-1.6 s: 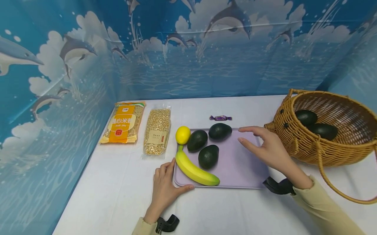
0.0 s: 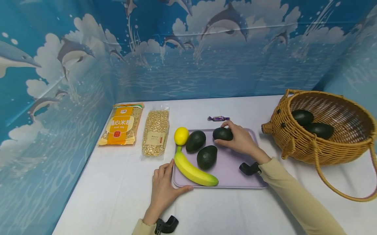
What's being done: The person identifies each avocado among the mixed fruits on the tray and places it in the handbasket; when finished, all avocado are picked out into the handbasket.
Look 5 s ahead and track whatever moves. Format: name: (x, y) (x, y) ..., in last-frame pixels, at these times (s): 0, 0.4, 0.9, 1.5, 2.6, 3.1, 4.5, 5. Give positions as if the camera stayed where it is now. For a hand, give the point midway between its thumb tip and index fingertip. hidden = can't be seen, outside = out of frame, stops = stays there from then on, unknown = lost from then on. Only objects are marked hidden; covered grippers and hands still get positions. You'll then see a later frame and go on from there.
dark green avocado: (223, 134) (227, 136) (231, 136) (240, 131) (321, 110) (340, 113) (309, 124) (309, 124)
right hand: (224, 134) (228, 135) (232, 133) (243, 129) (326, 106) (348, 107) (340, 115) (288, 129)

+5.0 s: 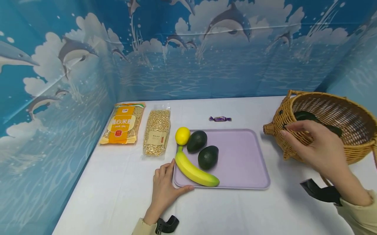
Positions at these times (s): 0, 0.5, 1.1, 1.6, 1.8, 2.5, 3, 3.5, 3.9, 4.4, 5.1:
dark green avocado: (209, 157) (209, 157) (209, 157) (209, 159) (211, 158) (221, 159) (227, 154) (235, 145) (247, 140) (278, 127) (324, 119)
right hand: (290, 131) (242, 146) (212, 158) (210, 160) (211, 159) (219, 160) (225, 154) (234, 143) (247, 137) (279, 123) (331, 111)

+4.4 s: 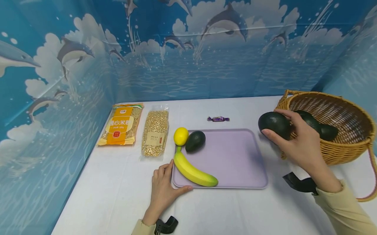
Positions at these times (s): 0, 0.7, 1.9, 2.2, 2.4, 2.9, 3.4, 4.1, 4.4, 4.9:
dark green avocado: (275, 126) (320, 118) (344, 122) (338, 134) stops
right hand: (277, 123) (327, 110) (349, 117) (353, 116) (352, 116) (314, 124) (255, 135) (211, 138) (204, 138) (200, 139)

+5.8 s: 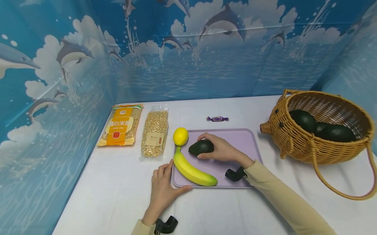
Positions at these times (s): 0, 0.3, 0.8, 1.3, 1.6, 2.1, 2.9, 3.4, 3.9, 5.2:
dark green avocado: (201, 148) (204, 152) (209, 149) (218, 143) (228, 137) (258, 123) (318, 113) (335, 114) (338, 116) hidden
right hand: (204, 149) (206, 152) (212, 150) (222, 143) (232, 136) (263, 123) (325, 110) (342, 110) (345, 113) (345, 116)

